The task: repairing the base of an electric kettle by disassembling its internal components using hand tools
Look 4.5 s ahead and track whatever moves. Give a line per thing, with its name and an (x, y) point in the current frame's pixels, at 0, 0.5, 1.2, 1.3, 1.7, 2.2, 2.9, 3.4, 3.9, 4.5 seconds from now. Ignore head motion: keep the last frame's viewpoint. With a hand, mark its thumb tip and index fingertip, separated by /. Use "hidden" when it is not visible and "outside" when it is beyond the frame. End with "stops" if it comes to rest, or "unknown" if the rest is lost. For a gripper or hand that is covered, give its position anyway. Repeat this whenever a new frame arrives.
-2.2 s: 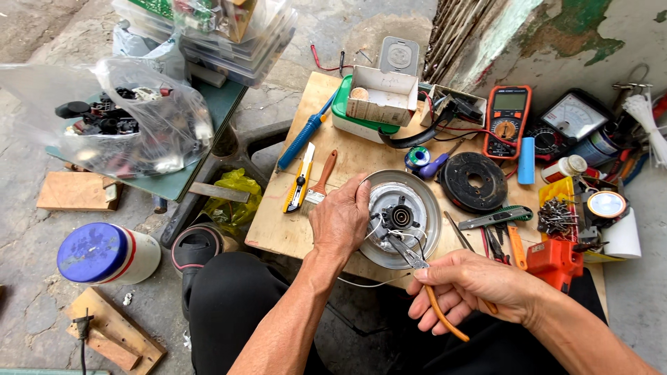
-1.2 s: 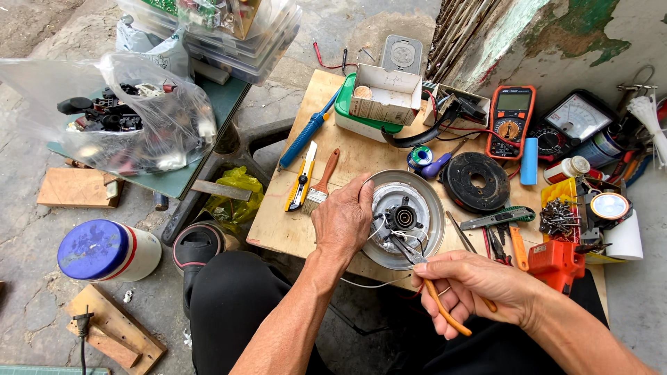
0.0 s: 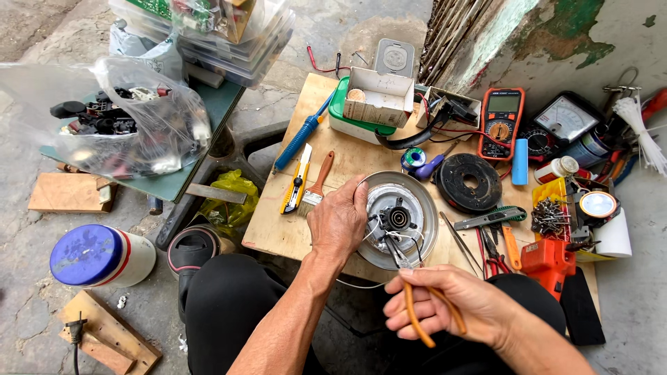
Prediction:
orange-handled needle-nose pliers: (414, 283) (434, 276) (433, 275) (432, 275) (431, 273) (381, 282) (384, 283) (456, 306) (453, 282) (450, 256)
left hand: (363, 184)/(365, 178) (364, 184)/(366, 179) (364, 183)/(366, 178) (364, 183)/(366, 178) (364, 183)/(365, 178) (365, 186)/(365, 179) (349, 241)/(329, 215) (353, 195)/(354, 211) (390, 173)/(394, 167) (382, 171)/(384, 166)
right hand: (402, 275)/(389, 293) (416, 269)/(415, 293) (418, 272)/(412, 293) (416, 270)/(411, 292) (413, 266)/(416, 289) (380, 258)/(369, 275) (384, 261)/(367, 276) (453, 311)/(428, 302) (444, 282)/(442, 307) (443, 260)/(437, 275)

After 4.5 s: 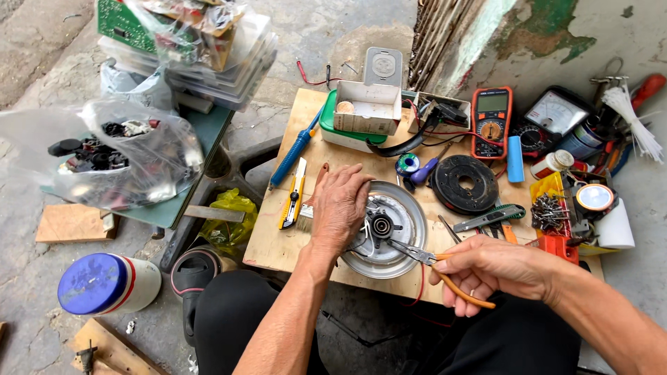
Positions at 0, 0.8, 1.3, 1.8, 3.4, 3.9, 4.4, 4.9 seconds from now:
steel electric kettle with exposed base: (381, 229) (382, 229) (385, 230) (385, 233) (386, 230) (387, 230) (395, 230) (397, 234)
orange-handled needle-nose pliers: (442, 266) (441, 262) (412, 285) hidden (447, 255) (436, 277) (386, 294) hidden
left hand: (370, 184)/(373, 178) (370, 184)/(372, 180) (371, 186)/(375, 178) (370, 188)/(374, 179) (371, 188)/(374, 181) (372, 186)/(376, 180) (373, 186)/(377, 179) (380, 188)/(382, 168)
right hand: (436, 270)/(431, 285) (442, 267)/(439, 285) (414, 285)/(402, 297) unknown

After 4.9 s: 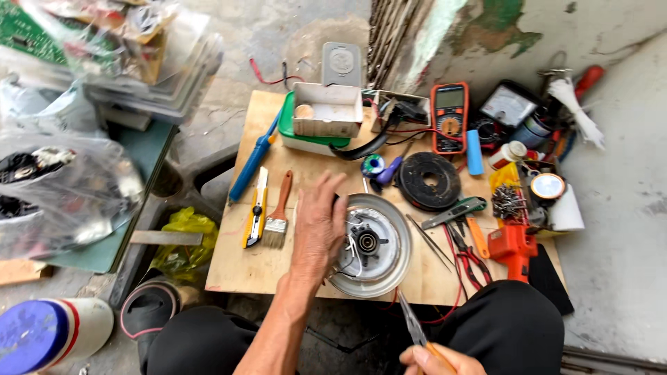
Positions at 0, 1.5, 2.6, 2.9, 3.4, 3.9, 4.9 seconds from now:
steel electric kettle with exposed base: (366, 245) (359, 234) (370, 264) (370, 264) (369, 266) (362, 259) (346, 254)
red and black needle-nose pliers: (468, 257) (501, 270) (398, 341) (401, 343) (393, 345) (378, 338) (439, 326)
left hand: (344, 198)/(344, 177) (324, 203)/(329, 193) (342, 227)/(345, 210) (342, 226)/(346, 211) (339, 229)/(342, 214) (327, 225)/(330, 210) (352, 207)/(357, 203)

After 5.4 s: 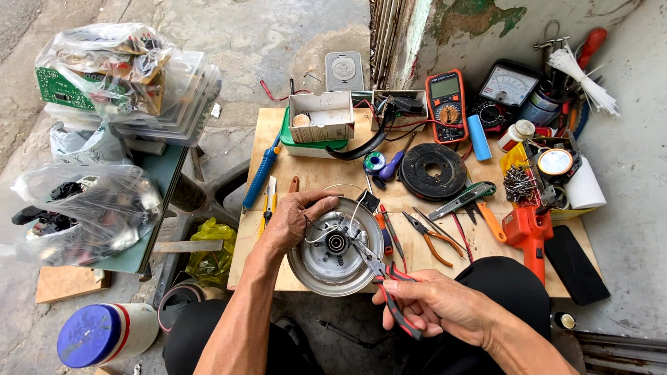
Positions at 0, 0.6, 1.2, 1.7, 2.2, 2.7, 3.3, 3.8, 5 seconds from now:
steel electric kettle with exposed base: (336, 246) (334, 246) (325, 241) stops
red and black needle-nose pliers: (387, 280) (390, 269) (361, 281) (359, 279) (373, 267) (373, 267) (372, 264) (367, 272) (376, 262)
left hand: (334, 201)/(341, 195) (340, 199)/(348, 200) (304, 227)/(296, 205) (332, 244)/(313, 219) (330, 244)/(312, 221) (330, 245)/(312, 222) (328, 248)/(308, 226) stops
right hand: (384, 286)/(377, 305) (387, 274)/(385, 296) (355, 278)/(348, 301) (354, 283)/(345, 300) (370, 270)/(365, 293) (371, 276)/(366, 296) (370, 270)/(369, 289) (364, 282)/(352, 299) (377, 273)/(370, 290)

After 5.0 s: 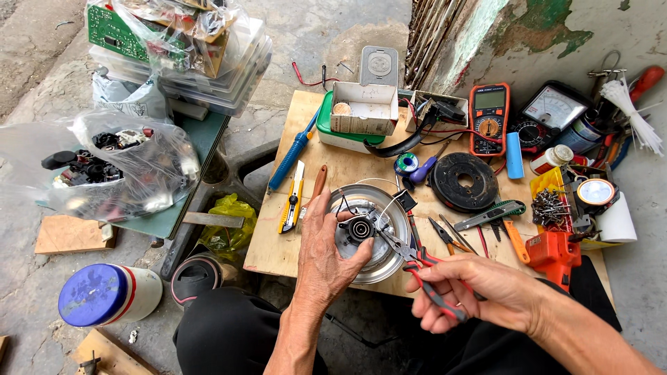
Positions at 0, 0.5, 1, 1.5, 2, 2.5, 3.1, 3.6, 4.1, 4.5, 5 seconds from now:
red and black needle-nose pliers: (418, 265) (422, 276) (413, 262) (416, 254) (408, 264) (368, 279) (413, 271) (414, 257) (399, 271) (362, 274) (402, 273)
right hand: (419, 275)/(407, 292) (422, 286)/(408, 301) (412, 270)/(400, 290) (423, 267)/(411, 284) (404, 273)/(399, 286) (361, 277)/(349, 295) (411, 281)/(397, 290) (418, 267)/(408, 283) (396, 271)/(389, 287) (359, 273)/(346, 282) (399, 278)/(382, 292)

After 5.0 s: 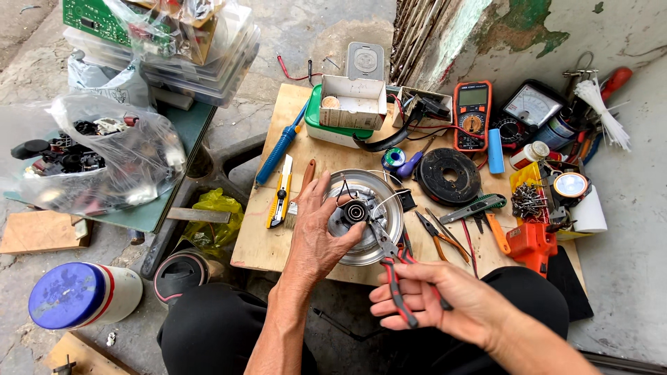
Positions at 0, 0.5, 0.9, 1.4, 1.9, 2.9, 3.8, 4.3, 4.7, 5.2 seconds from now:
red and black needle-nose pliers: (397, 262) (408, 251) (378, 263) (387, 273) (410, 251) (410, 257) (412, 249) (397, 262) (360, 266) (405, 262)
right hand: (395, 267)/(377, 282) (406, 255)/(402, 268) (374, 260)/(363, 278) (378, 279)/(362, 284) (410, 262)/(405, 276) (407, 265)/(398, 283) (412, 259)/(411, 276) (390, 268)/(392, 277) (357, 263)/(345, 276) (397, 272)/(387, 284)

